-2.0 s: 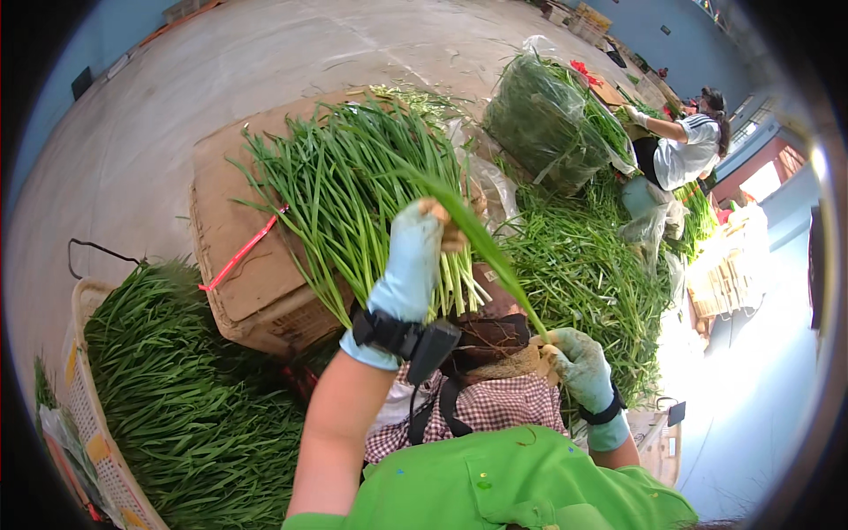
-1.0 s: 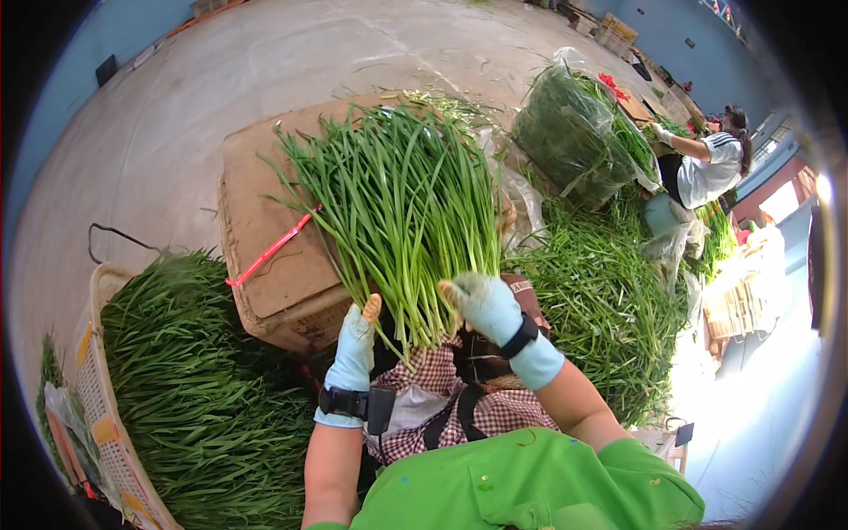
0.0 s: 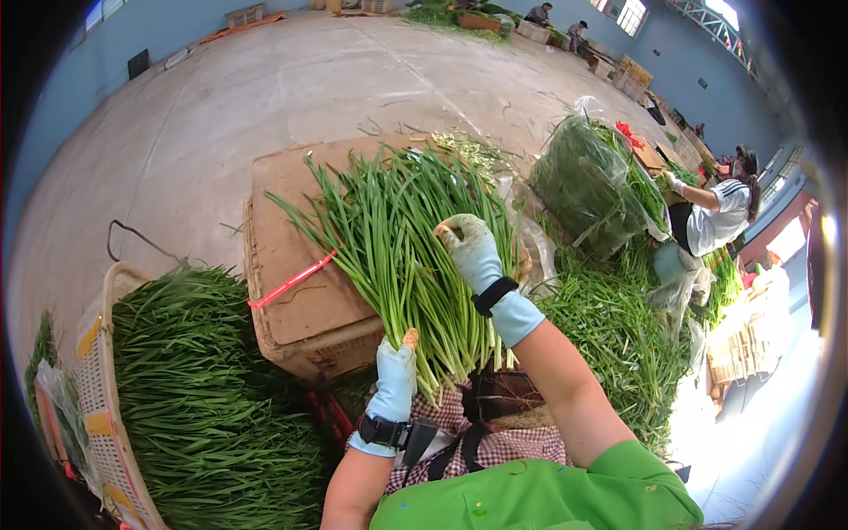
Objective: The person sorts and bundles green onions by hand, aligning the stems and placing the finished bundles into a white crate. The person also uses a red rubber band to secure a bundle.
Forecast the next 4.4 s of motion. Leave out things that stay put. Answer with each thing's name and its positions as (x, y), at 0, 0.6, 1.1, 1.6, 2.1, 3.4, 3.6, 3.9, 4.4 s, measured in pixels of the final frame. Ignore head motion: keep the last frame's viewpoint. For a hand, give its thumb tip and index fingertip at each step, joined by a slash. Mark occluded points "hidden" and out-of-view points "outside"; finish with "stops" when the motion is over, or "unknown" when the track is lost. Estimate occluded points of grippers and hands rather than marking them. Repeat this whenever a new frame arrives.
left hand: (411, 330)/(409, 324) (411, 332)/(408, 323) (412, 333)/(408, 323) (408, 335)/(404, 323) (407, 337)/(403, 321) (406, 338)/(398, 322) (400, 337)/(398, 325) (400, 332)/(405, 327) (390, 330)/(398, 321)
right hand: (435, 232)/(441, 229) (419, 227)/(420, 224) (458, 174)/(455, 182) (421, 207)/(420, 212) (594, 254)/(595, 241) (563, 214)/(557, 219) (607, 279)/(606, 262) (463, 349)/(468, 351) (430, 361)/(441, 358)

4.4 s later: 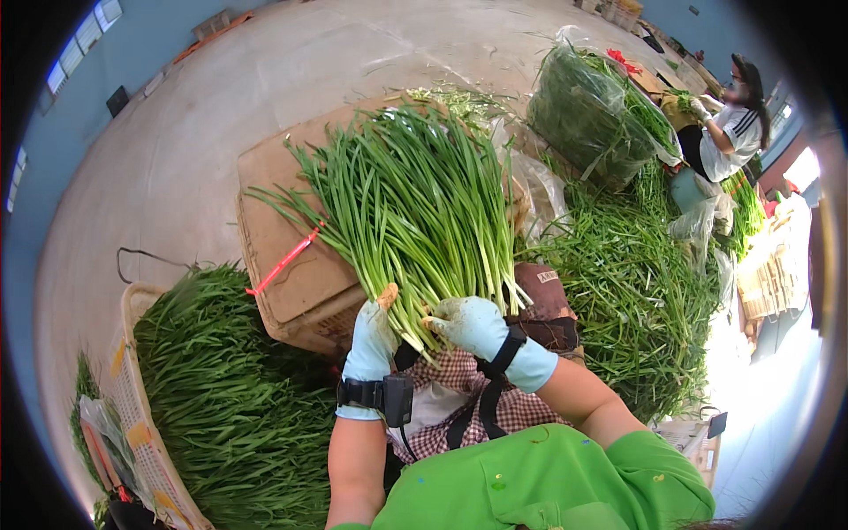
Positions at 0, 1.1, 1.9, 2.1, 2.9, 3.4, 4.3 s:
left hand: (386, 292)/(394, 281) (378, 292)/(392, 284) (379, 292)/(392, 282) (388, 296)/(387, 283) (358, 318)/(333, 305) (374, 313)/(347, 287) (471, 324)/(461, 309)
right hand: (428, 317)/(443, 313) (407, 287)/(410, 282) (481, 282)/(473, 286) (552, 260)/(559, 230) (465, 227)/(475, 230) (467, 233)/(477, 245) (451, 254)/(437, 246)

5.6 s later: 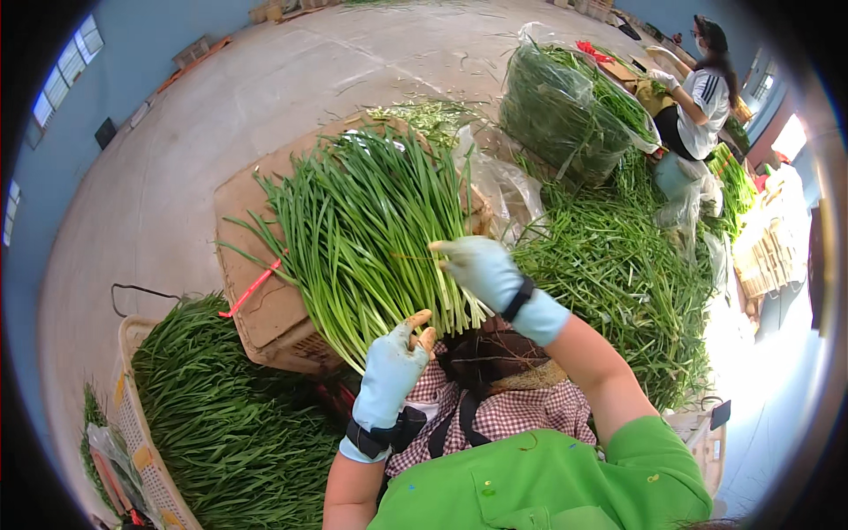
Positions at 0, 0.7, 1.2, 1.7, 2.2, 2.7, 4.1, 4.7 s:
bunch of green onions: (374, 238) (374, 238) (374, 238) (379, 235) (369, 239) (347, 194) (226, 237) (261, 254)
withered yellow leaf: (416, 257) (423, 230) hidden hidden hidden hidden hidden hidden
left hand: (423, 336)/(421, 317) (341, 363)/(340, 349) (299, 330)/(327, 322) (396, 289)/(384, 273) (395, 287)/(402, 282) (384, 256)/(380, 244) (234, 247)/(243, 246) (268, 265)/(276, 278)
right hand: (451, 264)/(448, 250) (482, 184)/(476, 188) (512, 240)/(504, 241) (408, 295)/(406, 272) (406, 277)/(400, 257) (395, 235)/(382, 189) (233, 244)/(230, 244) (266, 258)/(273, 229)

